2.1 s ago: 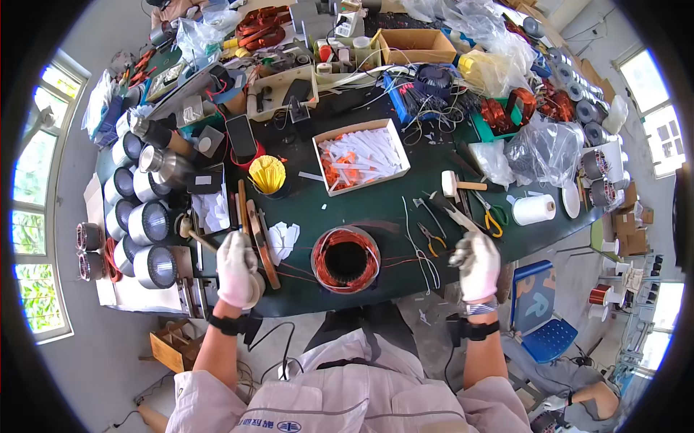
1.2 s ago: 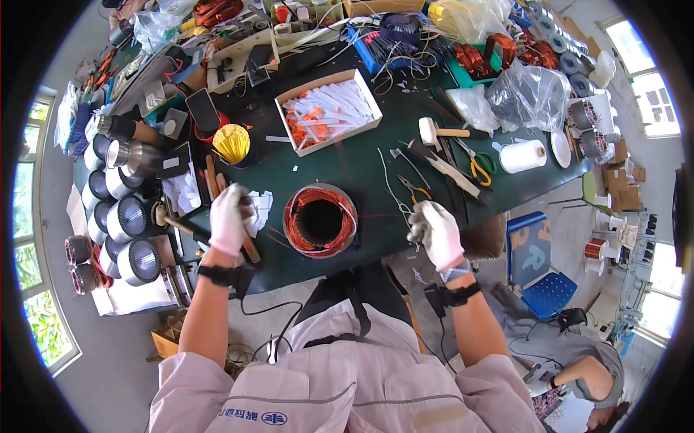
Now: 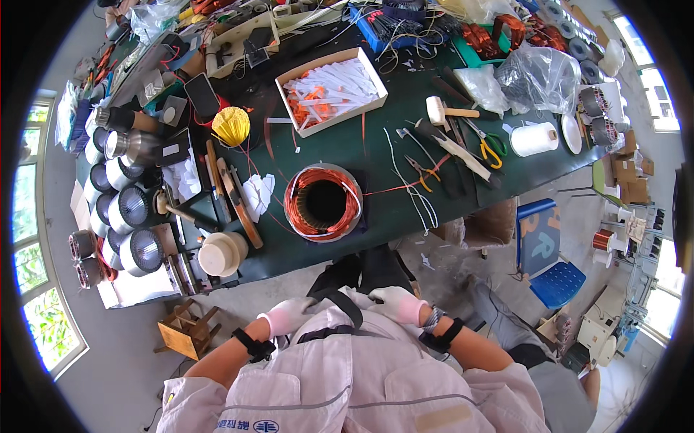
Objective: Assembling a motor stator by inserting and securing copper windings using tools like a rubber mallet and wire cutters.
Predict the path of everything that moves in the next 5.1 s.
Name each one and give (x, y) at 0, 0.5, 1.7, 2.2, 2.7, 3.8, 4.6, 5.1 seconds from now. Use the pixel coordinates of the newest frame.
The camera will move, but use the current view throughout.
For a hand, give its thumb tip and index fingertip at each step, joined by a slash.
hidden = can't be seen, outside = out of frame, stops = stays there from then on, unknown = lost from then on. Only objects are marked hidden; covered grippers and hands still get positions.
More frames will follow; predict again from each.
left hand: (318, 314)/(315, 305) (290, 319)/(287, 321) (284, 336)/(288, 342) (297, 347)/(293, 345) (286, 318)/(291, 316) (274, 364)/(277, 367) (285, 365)/(287, 365) (276, 349)/(276, 343)
right hand: (369, 304)/(369, 293) (397, 297)/(403, 296) (422, 325)/(420, 325) (425, 359)/(425, 356) (420, 296)/(420, 290) (425, 340)/(423, 340) (445, 350)/(444, 349) (426, 311)/(427, 309)

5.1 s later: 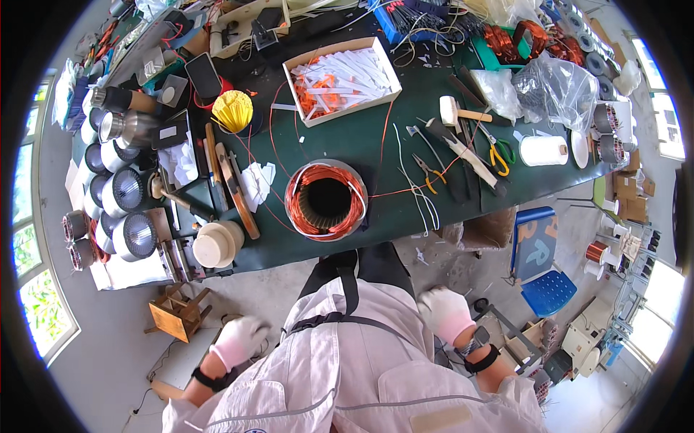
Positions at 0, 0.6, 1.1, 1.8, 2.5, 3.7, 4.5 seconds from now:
left hand: (270, 341)/(270, 335) (314, 322)/(320, 306) (314, 326)/(317, 311) (319, 311)/(323, 307) (236, 286)/(236, 284) (376, 326)/(390, 306) (346, 330)/(345, 328)
right hand: (421, 313)/(422, 311) (340, 296)/(326, 285) (337, 272)/(336, 292) (487, 247)/(479, 267) (572, 238)/(558, 265) (312, 162)/(319, 203) (364, 262)/(362, 247)

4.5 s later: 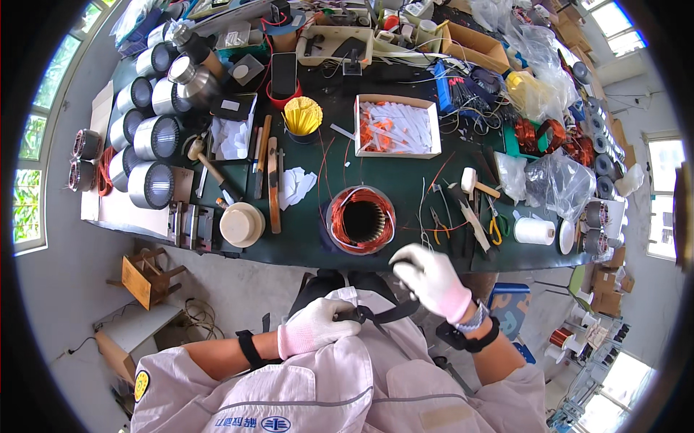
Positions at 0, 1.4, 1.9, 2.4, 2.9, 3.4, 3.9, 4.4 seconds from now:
left hand: (357, 328)/(352, 328) (347, 332)/(352, 321) (352, 338)/(354, 329) (354, 342)/(356, 327) (351, 339)/(343, 335) (347, 338)/(353, 324) stops
right hand: (392, 273)/(390, 262) (371, 326)/(366, 316) (392, 316)/(401, 319) (376, 315)/(382, 316) (398, 342)/(395, 335) (406, 366)/(395, 350) (403, 351)/(400, 343) (429, 342)/(428, 336)

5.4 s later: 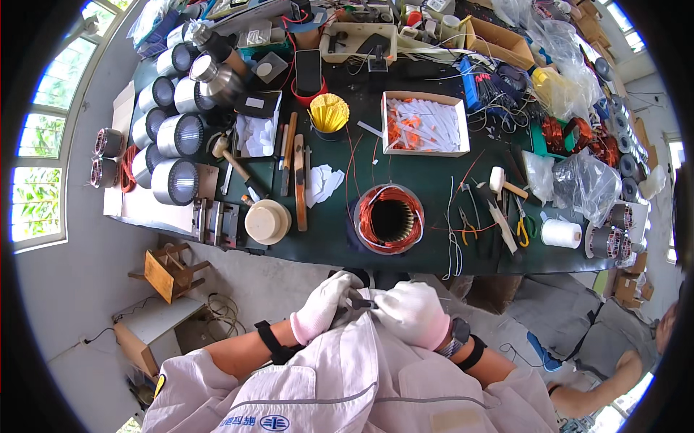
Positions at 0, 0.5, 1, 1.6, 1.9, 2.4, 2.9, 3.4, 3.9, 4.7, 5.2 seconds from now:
left hand: (354, 285)/(364, 288) (363, 279)/(372, 296) (367, 283)/(376, 301) (378, 292)/(383, 305) (380, 295)/(387, 310) (370, 291)/(376, 305) (368, 292)/(373, 307) (371, 286)/(375, 302) (374, 280)/(379, 294) (380, 300)/(378, 299) (360, 316)/(359, 296)
right hand: (379, 307)/(382, 304) (385, 318)/(385, 314) (389, 319)/(389, 317) (383, 327)/(378, 323) (375, 330)/(369, 324) (381, 334)/(381, 331) (391, 334)/(388, 324) (393, 330)/(389, 320) (400, 329)/(393, 319) (383, 331)/(378, 322) (390, 337)/(391, 337)

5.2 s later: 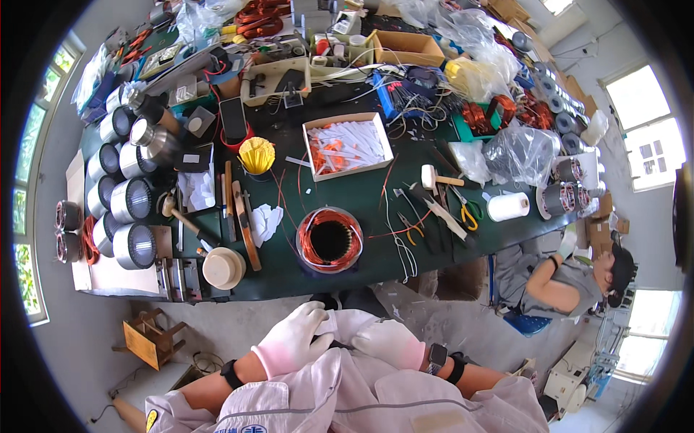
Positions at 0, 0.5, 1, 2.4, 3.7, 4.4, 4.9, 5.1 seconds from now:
white rubber mallet with wooden handle: (437, 179) (437, 179) (437, 179) (430, 173) (440, 115) (459, 178) (446, 243) (368, 257)
left hand: (326, 333)/(321, 316) (305, 357)/(307, 350) (302, 353)/(302, 343) (266, 309)/(269, 306) (470, 290)/(460, 301) (310, 285)/(311, 279) (289, 277)/(280, 247) (309, 271)/(300, 224)
right hand: (361, 347)/(363, 346) (375, 353)/(375, 351) (395, 328)/(389, 321) (461, 184)/(465, 175) (468, 123)/(473, 122) (481, 206)/(487, 208) (430, 287)/(429, 288) (384, 308)/(389, 309)

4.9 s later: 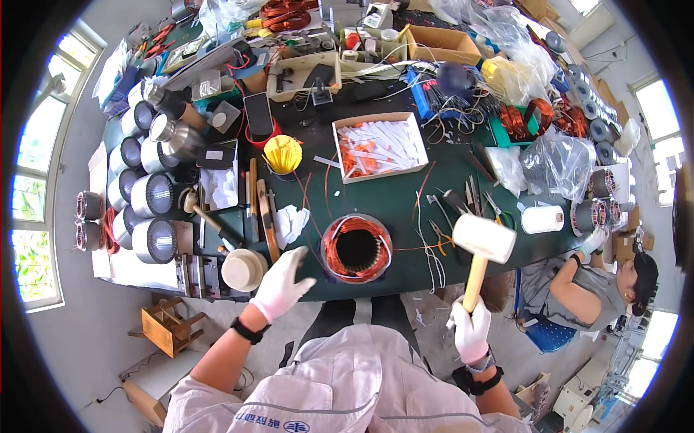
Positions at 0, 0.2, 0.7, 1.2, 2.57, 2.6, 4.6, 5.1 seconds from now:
white rubber mallet with wooden handle: (479, 260) (393, 269) (490, 191) (364, 276) (373, 283) (380, 272) (417, 257) (424, 239)
motor stator with copper windings: (356, 248) (356, 248) (356, 249) (359, 251) (363, 262) (361, 263) (374, 253) (363, 252)
left hand: (311, 282)/(303, 250) (332, 277)/(325, 228) (339, 281)/(324, 231) (349, 292)/(322, 241) (357, 297)/(331, 253) (354, 298)/(328, 253) (363, 294)/(338, 245) (351, 295)/(329, 245)
right hand: (458, 304)/(456, 304) (407, 323)/(412, 324) (473, 268)/(466, 274) (411, 315)/(411, 321) (393, 337)/(403, 343) (407, 328)/(413, 336) (431, 320)/(429, 325) (430, 312)/(431, 319)

